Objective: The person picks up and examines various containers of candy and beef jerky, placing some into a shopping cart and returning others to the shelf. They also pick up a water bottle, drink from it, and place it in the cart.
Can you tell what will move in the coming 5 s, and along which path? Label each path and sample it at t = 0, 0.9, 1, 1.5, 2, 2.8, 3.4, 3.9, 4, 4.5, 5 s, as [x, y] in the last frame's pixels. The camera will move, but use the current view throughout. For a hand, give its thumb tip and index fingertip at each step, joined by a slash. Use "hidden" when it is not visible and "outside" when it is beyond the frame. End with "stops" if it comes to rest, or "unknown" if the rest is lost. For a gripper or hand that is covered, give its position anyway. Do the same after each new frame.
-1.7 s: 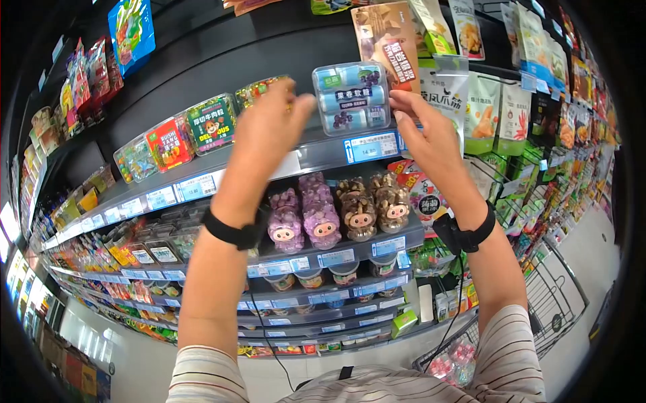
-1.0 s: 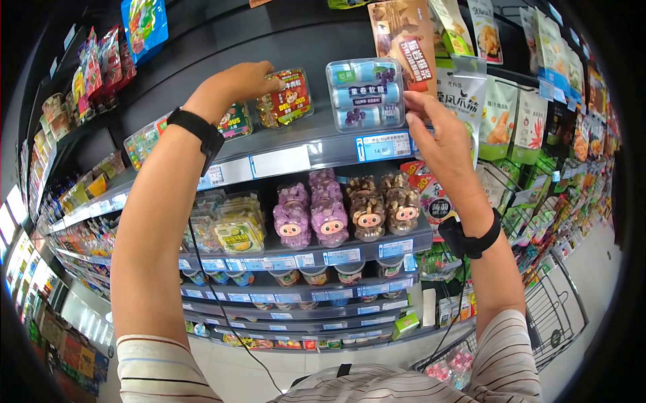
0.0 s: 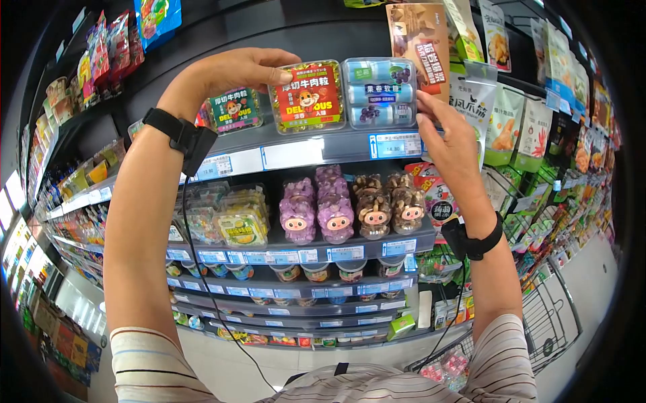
green-label beef jerky box: [234, 109] [231, 108] [231, 109] [219, 102] [149, 132] [214, 231] [228, 244] [264, 260] [267, 260] [269, 248] [195, 105]
left hand: [293, 79]/[297, 66] [241, 92]/[234, 80] [242, 94]/[234, 80] [233, 82]/[228, 69] [179, 91]/[199, 76] [202, 239]/[187, 236] [193, 263]/[201, 208] [228, 264]/[231, 226] [229, 265]/[232, 227] [239, 263]/[227, 215] [168, 112]/[168, 88]
right hand: [423, 118]/[423, 95] [426, 124]/[423, 100] [427, 123]/[425, 99] [389, 117]/[385, 90] [238, 169]/[252, 138] [266, 231]/[247, 213] [257, 275]/[263, 242] [285, 286]/[282, 267] [286, 289]/[285, 264] [286, 286]/[291, 254] [297, 265]/[294, 235]

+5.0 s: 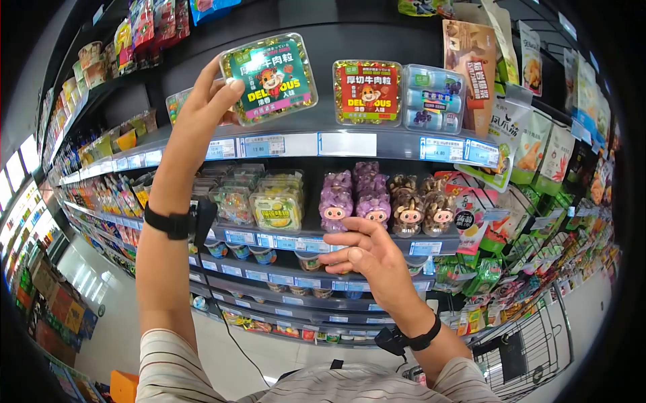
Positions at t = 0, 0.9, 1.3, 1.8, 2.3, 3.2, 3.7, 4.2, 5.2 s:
green-label beef jerky box: [268, 79] [296, 92] stops
red Ruishi Tang candy box: [235, 102] [235, 102] [235, 102] [236, 99] [230, 98] [223, 182] [441, 305] [470, 370] hidden
left hand: [238, 81]/[233, 59] [273, 87]/[272, 68] [266, 86]/[266, 65] [221, 83]/[227, 71] [223, 95]/[221, 72] [185, 197]/[197, 119] [233, 99]/[240, 74] [218, 88]/[213, 79] [221, 89]/[217, 75]
right hand: [352, 249]/[345, 221] [365, 252]/[356, 233] [358, 248]/[350, 231] [331, 240]/[327, 226] [294, 234]/[295, 218] [232, 276]/[304, 173] [442, 320]/[462, 297] [474, 364]/[478, 367] [442, 363]/[453, 365]

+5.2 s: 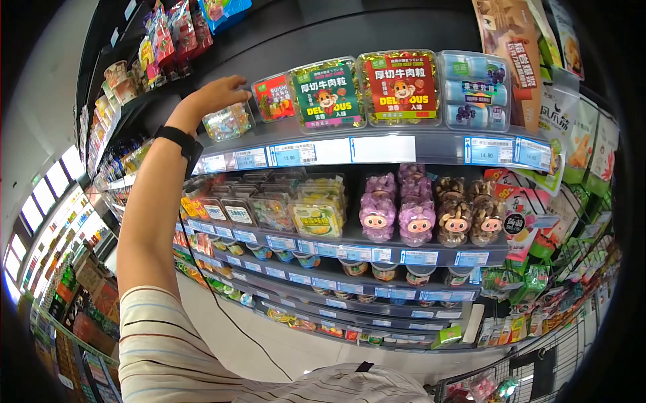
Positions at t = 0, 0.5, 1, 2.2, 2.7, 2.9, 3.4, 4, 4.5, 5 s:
red Ruishi Tang candy box: [275, 98] [274, 99] [276, 98] [245, 107] [223, 108] [211, 112] [216, 193] [274, 253] [288, 278] [303, 299]
left hand: [248, 95]/[243, 82] [263, 96]/[258, 79] [269, 96]/[262, 77] [240, 89]/[242, 81] [217, 89]/[226, 79] [203, 92]/[213, 79] [187, 165]/[209, 141] [234, 254]/[251, 233] [254, 265]/[277, 258] [274, 278]/[304, 272]
right hand: [475, 377]/[486, 380] [476, 374]/[485, 376] [477, 371]/[485, 371] [493, 292]/[493, 273] [259, 153]/[276, 128] [233, 141]/[268, 114] [231, 202]/[257, 183] [280, 266]/[294, 256] [291, 295]/[316, 277] [296, 344]/[324, 303]

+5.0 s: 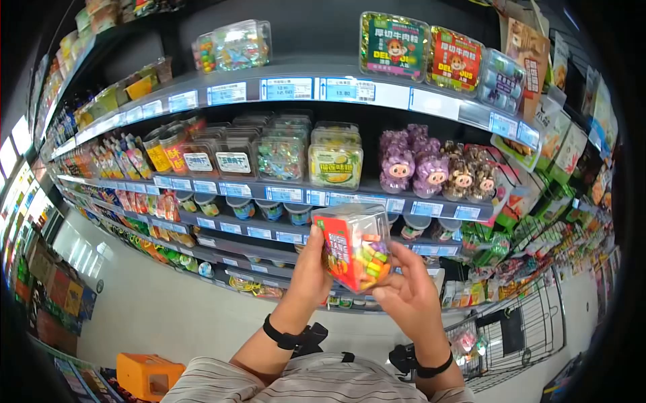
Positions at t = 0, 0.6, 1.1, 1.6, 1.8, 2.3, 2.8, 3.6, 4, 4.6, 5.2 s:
red Ruishi Tang candy box: [352, 247] [299, 243] [246, 211] [271, 208] [271, 208] [266, 208] [263, 206] [245, 111] [272, 25] [291, 39] [286, 43]
left hand: [316, 227]/[343, 219] [296, 226]/[331, 225] [247, 201]/[282, 199] [237, 190]/[263, 187] [235, 192]/[260, 186] [228, 193]/[252, 186] [225, 194]/[245, 184] [210, 111]/[228, 88] [249, 25]/[252, 18] [270, 30]/[276, 32] [268, 39]/[266, 40]
right hand: [374, 294]/[390, 245] [313, 307]/[303, 272] [254, 262]/[254, 222] [282, 225]/[303, 205] [283, 221]/[299, 206] [279, 221]/[292, 207] [280, 220]/[291, 201] [291, 144]/[303, 125] [324, 189]/[322, 174] [340, 208]/[333, 195] [334, 214]/[329, 200]

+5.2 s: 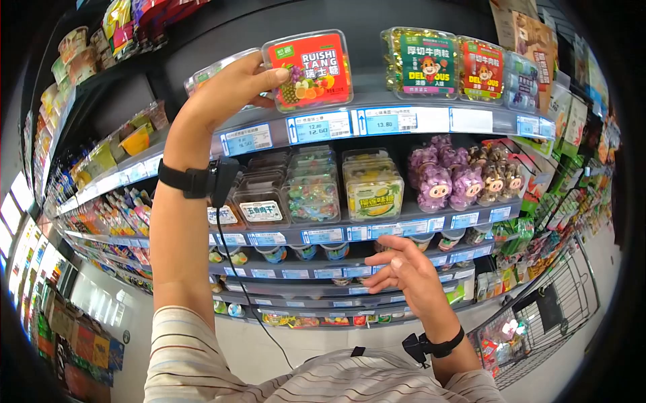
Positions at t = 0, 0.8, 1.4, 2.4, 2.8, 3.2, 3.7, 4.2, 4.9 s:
clear candy box with blue paper crane label: [224, 71] [224, 71] [243, 83] [224, 86] [225, 92] stops
left hand: [290, 70]/[280, 70] [244, 57]/[247, 42] [220, 67]/[217, 58] [197, 75]/[200, 67] [196, 82]/[201, 69] [197, 80]/[204, 69] [194, 78]/[205, 66] [160, 59]/[169, 53] [206, 79]/[202, 72]
right hand: [396, 258]/[382, 240] [366, 261]/[356, 249] [362, 262]/[354, 250] [338, 266]/[332, 255] [332, 268]/[326, 256] [328, 268]/[322, 257] [320, 269]/[314, 259] [318, 270]/[314, 259] [308, 275]/[306, 264]

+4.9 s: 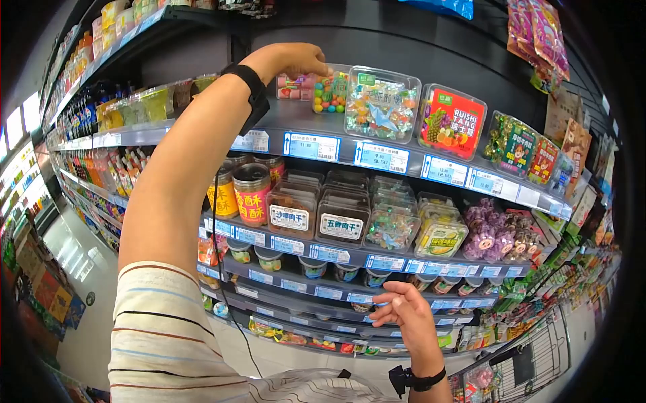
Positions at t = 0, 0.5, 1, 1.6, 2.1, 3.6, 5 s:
clear box of colorful gumballs: [330, 90] [297, 77] [244, 109] [296, 233] [352, 252] [304, 87] [307, 96]
left hand: [331, 75]/[316, 65] [293, 57]/[282, 53] [195, 87]/[216, 75] [253, 210]/[263, 187] [322, 246]/[318, 209] [285, 72]/[292, 73] [220, 96]/[219, 84]
right hand: [397, 296]/[386, 286] [387, 297]/[377, 287] [355, 257]/[343, 237] [342, 268]/[319, 243] [394, 289]/[370, 264] [350, 267]/[342, 246] [287, 251]/[288, 232]

